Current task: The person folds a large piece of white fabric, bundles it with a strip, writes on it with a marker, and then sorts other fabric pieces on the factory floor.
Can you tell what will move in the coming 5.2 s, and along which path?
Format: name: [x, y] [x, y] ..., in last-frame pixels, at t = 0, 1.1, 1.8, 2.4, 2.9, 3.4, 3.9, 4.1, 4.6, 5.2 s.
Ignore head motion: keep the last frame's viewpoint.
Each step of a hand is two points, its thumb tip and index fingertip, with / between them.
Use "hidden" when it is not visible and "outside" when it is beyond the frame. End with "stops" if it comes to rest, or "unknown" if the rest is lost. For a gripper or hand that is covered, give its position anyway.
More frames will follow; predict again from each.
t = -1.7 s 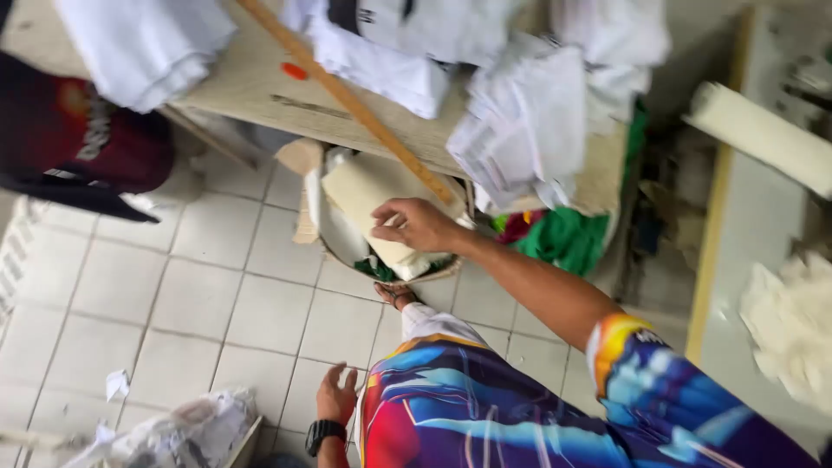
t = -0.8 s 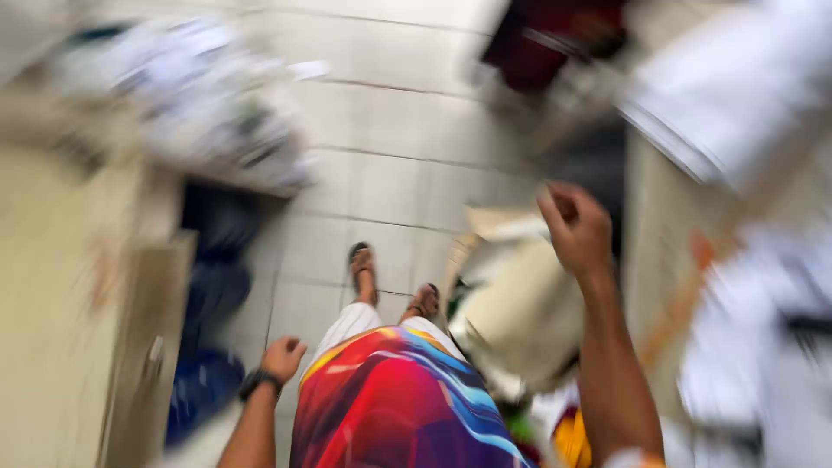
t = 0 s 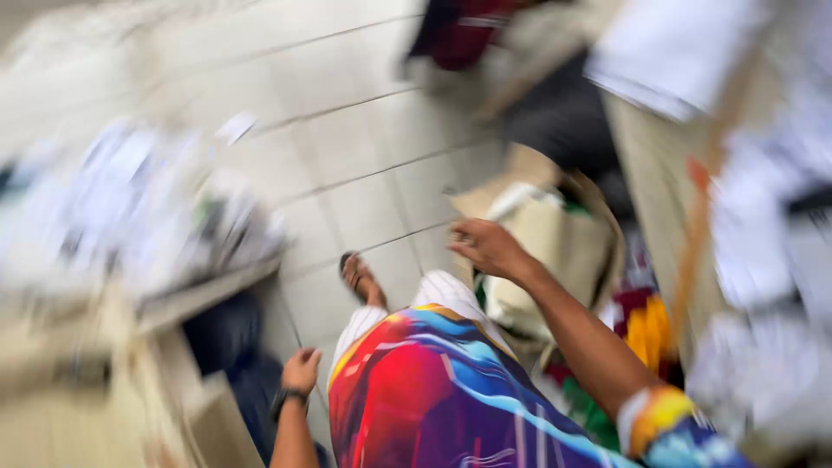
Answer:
narrow white fabric strip: hidden [777, 116] [746, 91] [686, 140] [478, 343] outside outside outside outside outside
left hand: [322, 347]/[319, 347] [737, 85]/[736, 88] [689, 125]/[685, 126] outside/[820, 98] [586, 365]/[571, 371] outside outside outside outside outside
right hand: [450, 246]/[451, 231] [576, 228]/[577, 234] [528, 200]/[519, 215] [585, 184]/[587, 182] [376, 353]/[378, 355] [160, 454]/[152, 457] outside [143, 460]/[131, 465] outside outside

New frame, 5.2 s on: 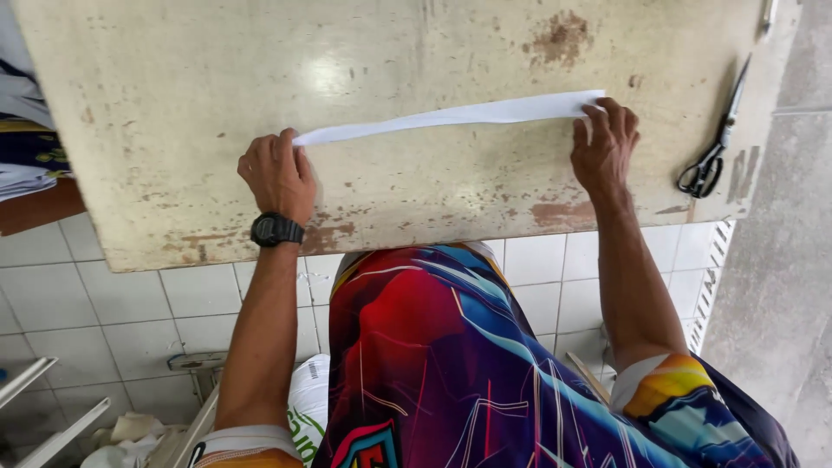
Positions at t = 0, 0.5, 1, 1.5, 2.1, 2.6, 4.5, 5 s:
narrow white fabric strip: [449, 116] [443, 120] [443, 116] [442, 117] [447, 115] [369, 74] [473, 64] [473, 64]
long folded white fabric: outside outside outside outside outside outside [372, 72] [339, 60]
left hand: [294, 150]/[293, 136] [296, 155]/[294, 151] [295, 157]/[305, 133] [296, 136]/[295, 132] [321, 171]/[316, 149] [258, 111]/[228, 90] outside [446, 83]/[466, 7]
right hand: [576, 119]/[582, 107] [575, 119]/[582, 107] [572, 116]/[581, 105] [573, 116]/[584, 105] [573, 116]/[585, 104] [508, 72]/[524, 58] [389, 281]/[394, 267] [387, 281]/[392, 276]

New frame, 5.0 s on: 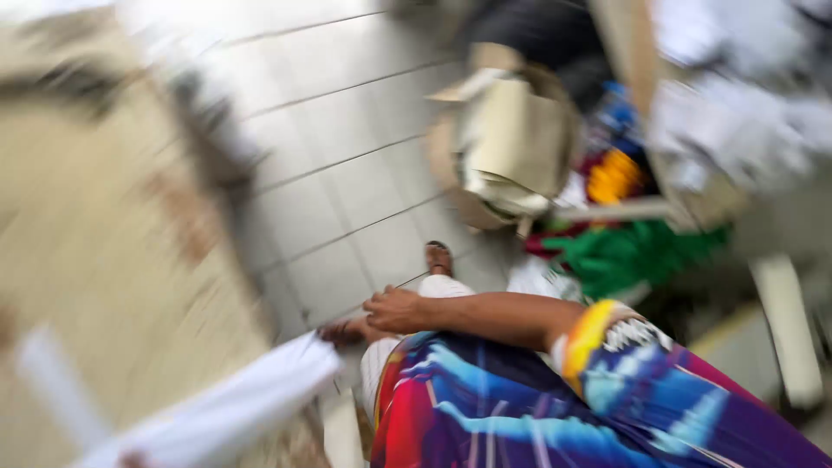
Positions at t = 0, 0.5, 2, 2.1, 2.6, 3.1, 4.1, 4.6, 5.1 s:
narrow white fabric strip: [62, 387] [62, 387] [62, 387] [62, 387] [62, 387] [62, 387] [87, 441] outside outside
thick white fabric bundle: hidden hidden outside outside [503, 78] [177, 449] outside stops
long folded white fabric: [208, 416] hidden hidden hidden outside stops
left hand: [155, 368]/[67, 395] [326, 211]/[293, 193] outside outside [475, 94]/[439, 85] outside outside outside outside
right hand: [379, 321]/[372, 319] [500, 229]/[500, 217] outside outside [573, 69]/[501, 72] [306, 367]/[247, 366] [30, 310]/[21, 310] outside outside

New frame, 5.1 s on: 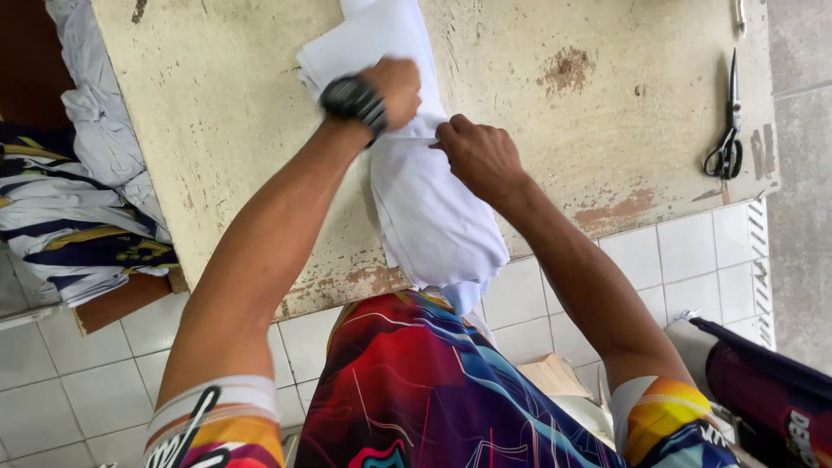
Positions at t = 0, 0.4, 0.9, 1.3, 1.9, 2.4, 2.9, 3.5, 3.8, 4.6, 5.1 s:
narrow white fabric strip: [419, 139] [405, 93] [419, 120] [408, 116] [439, 123] [426, 120] [435, 121] [417, 121] [413, 125] [421, 95] [436, 70]
thick white fabric bundle: [416, 169] [416, 169] [416, 169] [416, 169] [416, 169] [416, 169] [416, 169] [416, 169] [416, 169] [412, 129] [424, 114]
long folded white fabric: [419, 45] [419, 45] [419, 45] [419, 45] [419, 45] [419, 45] [419, 45] [419, 45] [419, 45] [442, 114] [450, 98]
left hand: [418, 99]/[405, 98] [402, 132]/[403, 134] [418, 122]/[414, 128] [378, 133]/[365, 141] [433, 133]/[429, 111] [421, 116]/[417, 115] [416, 121]/[416, 125] [412, 118]/[406, 120] [385, 140]/[376, 150] [363, 133]/[369, 139] [457, 303]/[455, 295]
right hand: [449, 141]/[448, 140] [408, 88]/[401, 90] [423, 127]/[419, 101] [460, 115]/[450, 118] [463, 122]/[467, 132] [433, 109]/[432, 107] [445, 102]/[432, 93] [436, 114]/[421, 116] [466, 119]/[452, 127] [380, 219]/[386, 169] [531, 305]/[543, 273]

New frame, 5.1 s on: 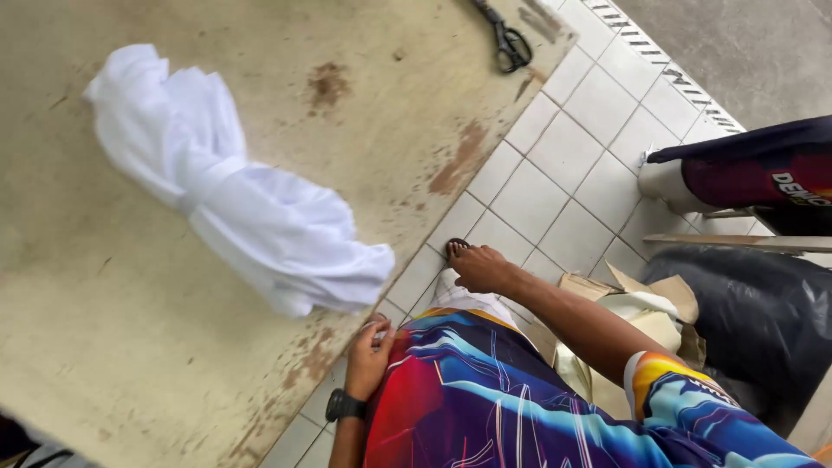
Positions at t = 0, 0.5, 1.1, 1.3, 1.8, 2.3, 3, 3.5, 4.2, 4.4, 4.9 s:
narrow white fabric strip: [208, 182] [208, 182] [237, 196] [239, 177] stops
thick white fabric bundle: [218, 224] [218, 224] [291, 193] [294, 169] [308, 223] stops
long folded white fabric: [231, 195] [231, 195] [253, 202] [260, 182] [268, 187] stops
marker pen: hidden hidden outside outside [376, 86] [265, 121] [265, 145] [265, 137] [268, 130] [271, 132] [316, 99]
left hand: [393, 332]/[391, 324] [410, 259]/[406, 256] [283, 207]/[238, 245] [296, 188]/[237, 238] [393, 140]/[398, 159] [230, 313]/[238, 323] [231, 321]/[239, 326] [230, 321]/[239, 327] [229, 320]/[239, 326] [230, 320]/[240, 325] [217, 331]/[233, 324]
right hand: [457, 285]/[448, 250] [487, 91]/[486, 82] outside outside [382, 131]/[381, 129] [229, 140]/[248, 143] [221, 157]/[247, 166] [224, 145]/[250, 157] [226, 137]/[252, 148] [228, 136]/[256, 149] [248, 111]/[275, 114]

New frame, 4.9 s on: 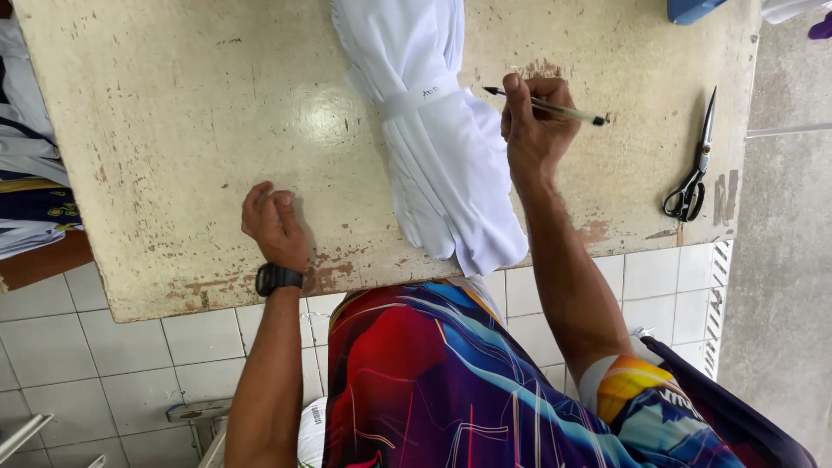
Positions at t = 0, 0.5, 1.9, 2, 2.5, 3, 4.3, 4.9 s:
thick white fabric bundle: [413, 162] [413, 162] [438, 215] [440, 214] [441, 215] [444, 214] [423, 109] [412, 107]
long folded white fabric: [437, 127] [437, 127] [422, 84] [422, 83] [422, 84] [421, 83] [434, 113] [427, 120]
marker pen: [546, 107] [533, 94] [497, 84] [497, 84] [498, 82] [495, 83] [593, 194] hidden
left hand: [280, 199]/[290, 199] [433, 157]/[422, 137] [463, 140]/[440, 107] [464, 140]/[440, 107] [464, 139]/[440, 107] [463, 139]/[440, 105] [453, 138]/[435, 105] [437, 144]/[416, 109]
right hand: [512, 77]/[521, 97] [504, 77]/[503, 82] [467, 63]/[470, 93] [467, 63]/[469, 94] [468, 62]/[472, 91] [465, 63]/[469, 92] [586, 179]/[598, 164] [571, 223]/[599, 195]

